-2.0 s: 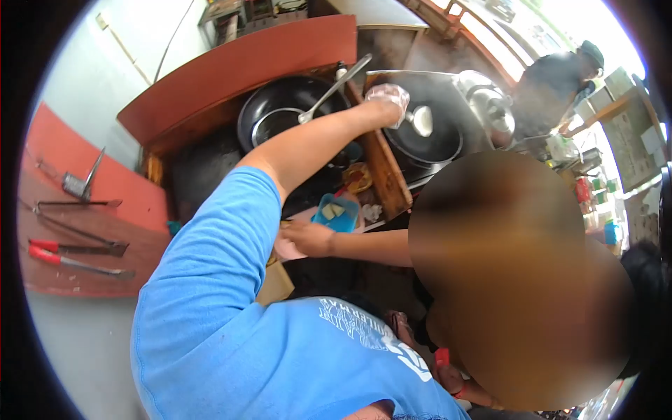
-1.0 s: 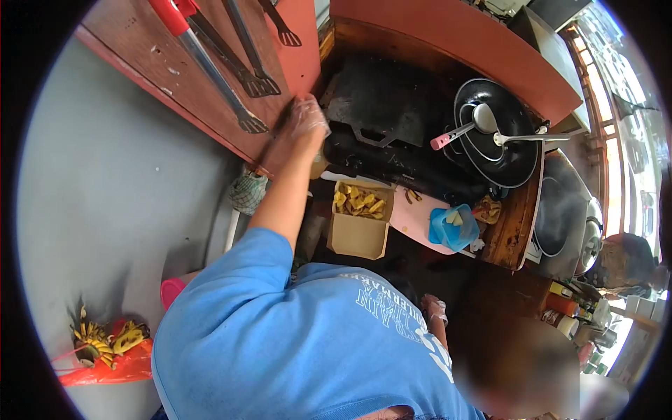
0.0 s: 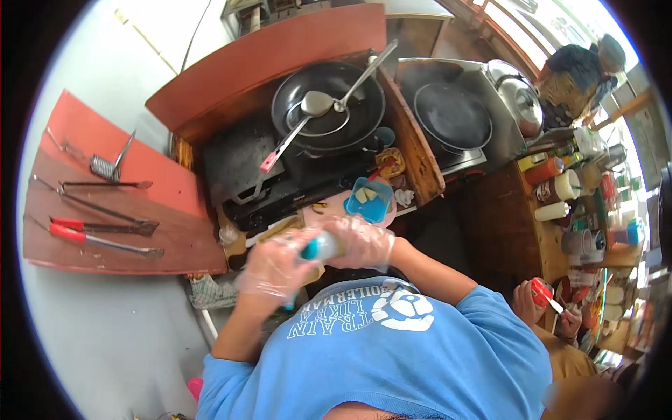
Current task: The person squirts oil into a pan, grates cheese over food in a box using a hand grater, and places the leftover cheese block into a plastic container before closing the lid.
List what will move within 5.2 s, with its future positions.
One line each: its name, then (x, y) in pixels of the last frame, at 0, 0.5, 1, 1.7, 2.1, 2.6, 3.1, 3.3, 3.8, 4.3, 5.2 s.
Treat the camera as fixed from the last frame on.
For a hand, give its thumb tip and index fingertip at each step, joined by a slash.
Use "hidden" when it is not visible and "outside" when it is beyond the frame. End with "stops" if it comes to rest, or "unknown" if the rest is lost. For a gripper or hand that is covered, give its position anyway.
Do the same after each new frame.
oil squeeze bottle with teal cap: (321, 247) (493, 137) (493, 129) (508, 128) (520, 122) (514, 128) (515, 130) (517, 128) (523, 130) (500, 133) (213, 250)
left hand: (314, 261)/(313, 220) (365, 242)/(347, 203) (354, 264)/(334, 239) (367, 253)/(349, 229) (371, 253)/(352, 230) (372, 256)/(354, 235) (368, 263)/(351, 241) (363, 266)/(347, 244) (348, 271)/(333, 251) (319, 271)/(309, 249) (220, 239)/(215, 240)
right hand: (334, 257)/(321, 221) (495, 145)/(498, 141) (498, 131)/(496, 124) (511, 131)/(511, 122) (525, 123)/(522, 111) (518, 129)/(518, 120) (519, 124)/(518, 119) (523, 120)/(520, 116) (528, 126)/(527, 119) (498, 136)/(501, 133) (231, 264)/(222, 245)

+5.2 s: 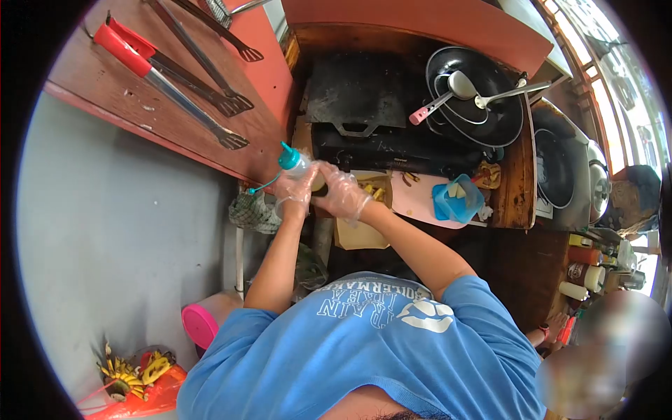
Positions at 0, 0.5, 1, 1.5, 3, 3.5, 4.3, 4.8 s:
oil squeeze bottle with teal cap: (300, 169) (296, 138) stops
left hand: (320, 162)/(307, 159) (309, 132)/(292, 127) (309, 150)/(305, 155) (356, 193)/(349, 190) (554, 234)/(560, 234) (540, 237)/(547, 235) (417, 245)/(411, 235) outside
right hand: (321, 195)/(318, 169) (426, 264)/(427, 254) (499, 269)/(498, 268) (505, 258)/(503, 258) (555, 316)/(554, 315) (503, 288)/(503, 290) (487, 260)/(484, 263) (475, 261)/(474, 266)

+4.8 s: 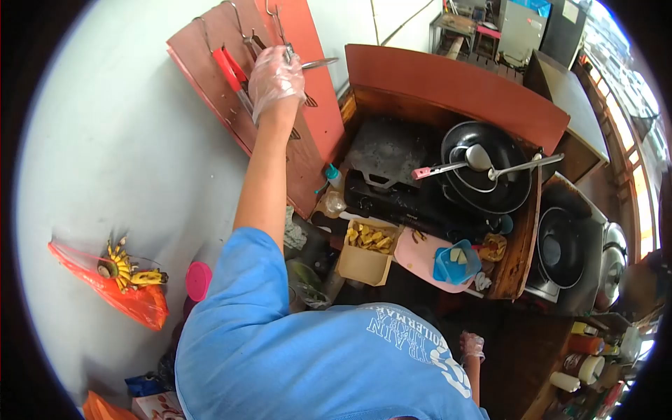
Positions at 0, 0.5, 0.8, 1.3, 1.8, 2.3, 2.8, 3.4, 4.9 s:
round mesh skimmer: (316, 64) (320, 63) (323, 59) (330, 50) (344, 22) (309, 146) (282, 255) (304, 217) (316, 69)
metal hand grater: (295, 59) (295, 59) (295, 59) (295, 59) (295, 59) (295, 59) (302, 58) (330, 40) (406, 264)
left hand: (294, 51)/(284, 48) (304, 41)/(294, 39) (297, 40)/(291, 38) (301, 39)/(299, 40) (302, 6)/(311, 15) (261, 78)/(266, 97) (234, 207)/(244, 217) (266, 147)/(274, 164) (399, 255)/(394, 251)
right hand: (464, 329)/(461, 334) (474, 343)/(476, 346) (471, 352)/(473, 356) (472, 355)/(475, 360) (517, 326)/(514, 338) (379, 90)/(390, 88) (286, 60)/(300, 50) (302, 23)/(313, 25) (412, 271)/(413, 257)

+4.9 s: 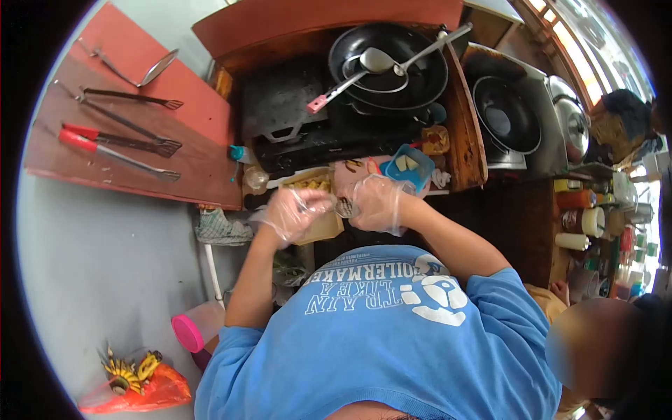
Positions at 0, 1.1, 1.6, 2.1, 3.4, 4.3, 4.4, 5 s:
metal hand grater: (345, 207) (438, 180) (459, 182) (406, 165) (364, 189) (376, 190) (377, 188) (392, 192)
red-handled metal tongs: (116, 148) (116, 148) (116, 148) (116, 148) (116, 148) (107, 150) (108, 154) (266, 230)
small cheese block: (401, 164) hidden hidden (396, 172) (374, 209) (385, 202) (387, 201) (399, 209)
left hand: (330, 204)/(324, 201) (408, 166)/(411, 161) (417, 165)/(414, 165) (403, 175)/(387, 171) (286, 202)/(282, 204) (79, 150)/(83, 146) (78, 156)/(82, 153) (265, 242)/(260, 231)
right hand: (354, 212)/(348, 196) (432, 184)/(432, 187) (453, 189)/(449, 190) (403, 181)/(401, 181) (375, 196)/(375, 206) (383, 188)/(383, 196) (384, 186)/(384, 195) (398, 196)/(399, 202)

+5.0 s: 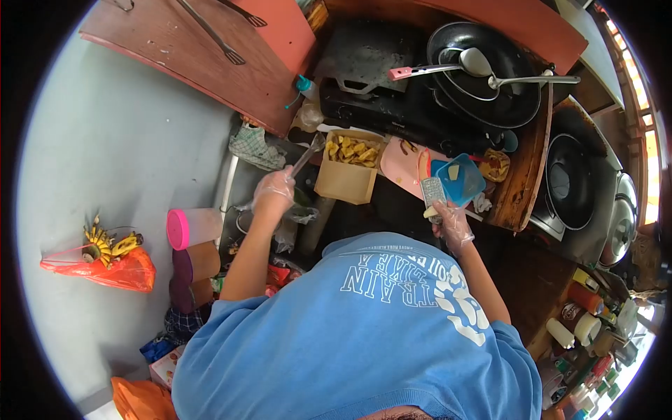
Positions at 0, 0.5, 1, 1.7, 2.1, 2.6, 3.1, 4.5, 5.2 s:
metal hand grater: (433, 193) (441, 197) (445, 199) (443, 201) (440, 199) (429, 186) (427, 190) (534, 201) (455, 181)
red-handled metal tongs: (297, 168) (310, 163) (328, 177) (329, 172) (330, 164) (204, 42) (197, 26) (186, 40) (186, 40)
small cheese block: (430, 212) (437, 215) (440, 216) (437, 217) (436, 215) (427, 203) (424, 207) (530, 219) (455, 198)
left hand: (290, 178)/(290, 167) (304, 175)/(304, 165) (322, 186)/(323, 177) (322, 180)/(321, 175) (322, 174)/(323, 164) (166, 65)/(172, 52) (163, 32)/(174, 24) (520, 227)/(531, 206) (450, 205)/(455, 190)
right hand: (436, 199)/(434, 205) (443, 202)/(440, 208) (446, 204)/(442, 207) (445, 205)/(439, 211) (443, 202)/(438, 208) (431, 189)/(430, 199) (430, 193)/(428, 201) (530, 215)/(516, 221) (456, 196)/(449, 201)

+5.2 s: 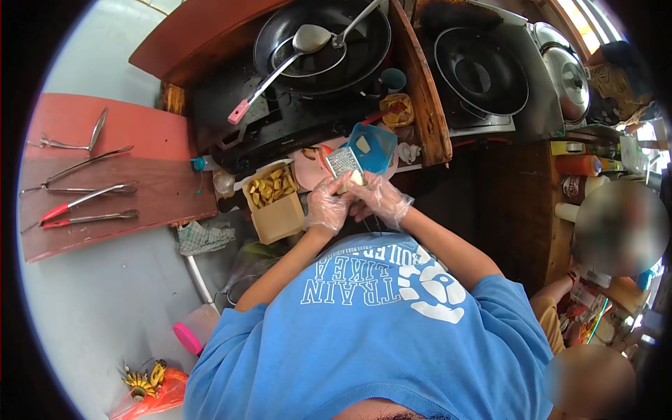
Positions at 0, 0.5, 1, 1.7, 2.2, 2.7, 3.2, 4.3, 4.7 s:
metal hand grater: (343, 165) (419, 152) (458, 158) (312, 160) (297, 198) (266, 186) (273, 179) (282, 181) (281, 185)
small cheese block: (356, 178) (420, 171) (456, 167) (315, 170) (299, 198) (260, 196) (269, 189) (272, 188) (268, 176)
left hand: (355, 188)/(352, 171) (421, 182)/(418, 159) (457, 174)/(461, 157) (315, 175)/(316, 156) (295, 200)/(299, 190) (265, 196)/(259, 186) (274, 189)/(270, 183) (277, 188)/(275, 184) (273, 176)/(270, 172)
right hand: (347, 181)/(351, 186) (437, 175)/(422, 188) (548, 195)/(545, 191) (473, 203)/(471, 199) (308, 218)/(305, 212) (275, 206)/(277, 204) (280, 201)/(285, 198) (278, 201)/(284, 204) (284, 206)/(289, 207)

